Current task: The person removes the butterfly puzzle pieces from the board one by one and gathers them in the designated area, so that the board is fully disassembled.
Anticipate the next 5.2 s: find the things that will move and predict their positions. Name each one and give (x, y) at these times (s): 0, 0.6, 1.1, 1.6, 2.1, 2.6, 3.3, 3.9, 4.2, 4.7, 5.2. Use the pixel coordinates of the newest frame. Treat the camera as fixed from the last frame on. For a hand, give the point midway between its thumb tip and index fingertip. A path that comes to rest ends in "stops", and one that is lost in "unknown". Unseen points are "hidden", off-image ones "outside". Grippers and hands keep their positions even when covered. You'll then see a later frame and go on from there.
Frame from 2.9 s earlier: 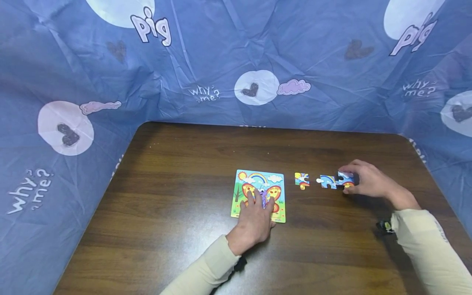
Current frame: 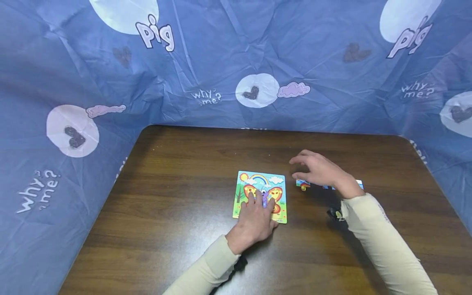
puzzle piece with green plant and yellow wing: (245, 193) (245, 193) (245, 193) (245, 193) (246, 192) (245, 192) (246, 192) (246, 191) (246, 191) (245, 191) (261, 183)
left hand: (271, 208) (267, 215) (268, 219) stops
right hand: (287, 169) (264, 176) (249, 184) (246, 190) (246, 190) (246, 190) (247, 190) (246, 190) (245, 191) (245, 191) (258, 182)

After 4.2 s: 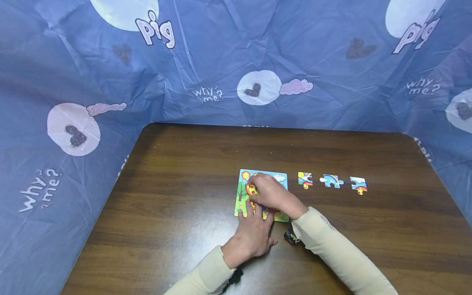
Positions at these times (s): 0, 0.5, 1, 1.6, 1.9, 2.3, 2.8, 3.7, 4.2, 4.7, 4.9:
puzzle piece with green plant and yellow wing: (248, 189) (247, 190) (262, 181) (292, 184) (300, 188) (307, 195) (308, 201) stops
right hand: (246, 190) (247, 189) (260, 181) (286, 184) (293, 187) (300, 194) (302, 200) (303, 200) (304, 200) (303, 199) (303, 194)

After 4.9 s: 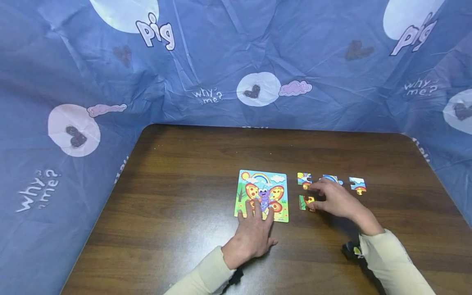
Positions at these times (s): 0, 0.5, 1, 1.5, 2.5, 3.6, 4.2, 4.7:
right hand: (302, 195) (293, 178) (270, 178) (259, 183) (257, 189) stops

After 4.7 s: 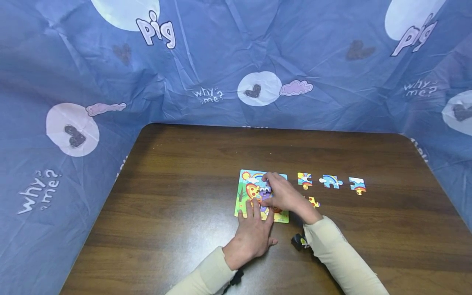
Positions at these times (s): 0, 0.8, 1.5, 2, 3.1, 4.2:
puzzle piece with purple butterfly face: (265, 193) (265, 193) (268, 187) (289, 182) (337, 198) (336, 204)
right hand: (258, 190) (264, 186) (267, 180) (287, 174) (331, 189) (329, 195)

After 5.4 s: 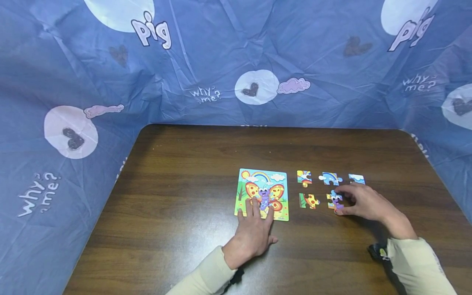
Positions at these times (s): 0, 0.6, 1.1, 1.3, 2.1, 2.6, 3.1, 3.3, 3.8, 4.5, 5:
right hand: (328, 199) (327, 199) (327, 198) (329, 192) (309, 168) (279, 176) (267, 188) stops

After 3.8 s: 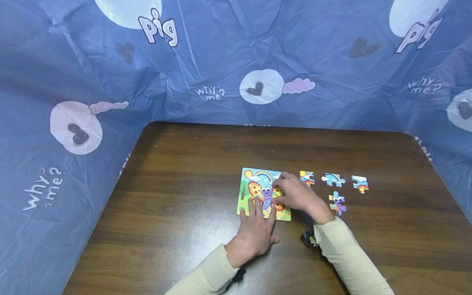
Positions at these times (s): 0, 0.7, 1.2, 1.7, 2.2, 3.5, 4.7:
puzzle piece with yellow wing and purple edge: (278, 193) (279, 192) (280, 191) (286, 188) (313, 188) (362, 200) (364, 206)
right hand: (267, 192) (269, 192) (270, 191) (279, 186) (302, 184) (349, 199) (350, 205)

